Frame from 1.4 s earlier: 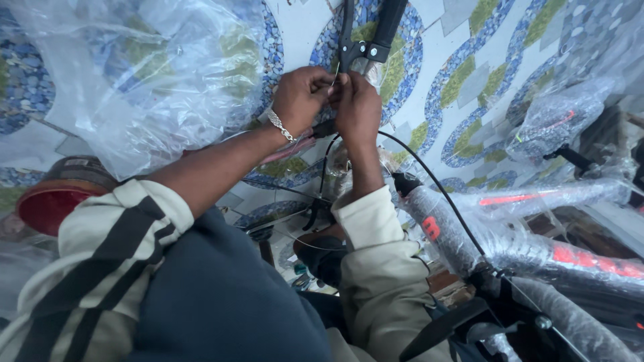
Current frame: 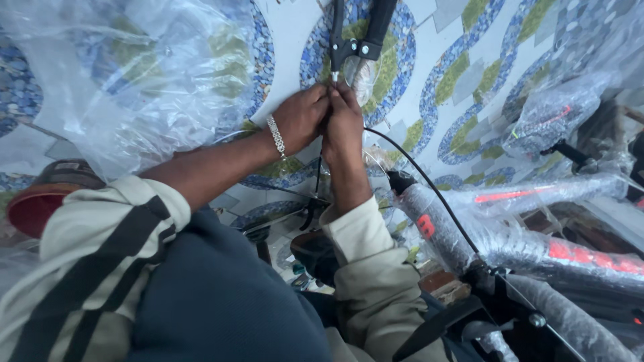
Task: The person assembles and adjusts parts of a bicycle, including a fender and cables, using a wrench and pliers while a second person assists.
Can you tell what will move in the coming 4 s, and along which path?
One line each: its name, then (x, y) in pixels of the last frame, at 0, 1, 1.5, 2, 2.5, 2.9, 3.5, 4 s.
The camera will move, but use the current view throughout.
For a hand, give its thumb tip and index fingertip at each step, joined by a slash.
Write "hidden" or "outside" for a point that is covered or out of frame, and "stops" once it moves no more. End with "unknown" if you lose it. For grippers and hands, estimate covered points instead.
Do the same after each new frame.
thin silver brake cable wire: (334, 83) (339, 93) (356, 106) (358, 75) (348, 82) (350, 85) (341, 95) (345, 88)
black brake lever: (337, 38) (336, 26) (334, 13) (333, 41) (332, 50) (332, 54) (335, 34) (335, 34)
left hand: (325, 116)/(332, 99) (322, 64)/(340, 59) (327, 65)/(346, 64) (370, 39)/(415, 24) (346, 42)/(371, 41) (357, 33)/(372, 33) (333, 84)/(343, 88) (336, 79)/(335, 87)
right hand: (335, 92)/(330, 82) (348, 107)/(334, 96) (374, 92)/(356, 91) (379, 73)/(363, 82) (371, 75)/(356, 86) (376, 78)/(361, 89) (389, 89)/(375, 100) (383, 106)/(368, 104)

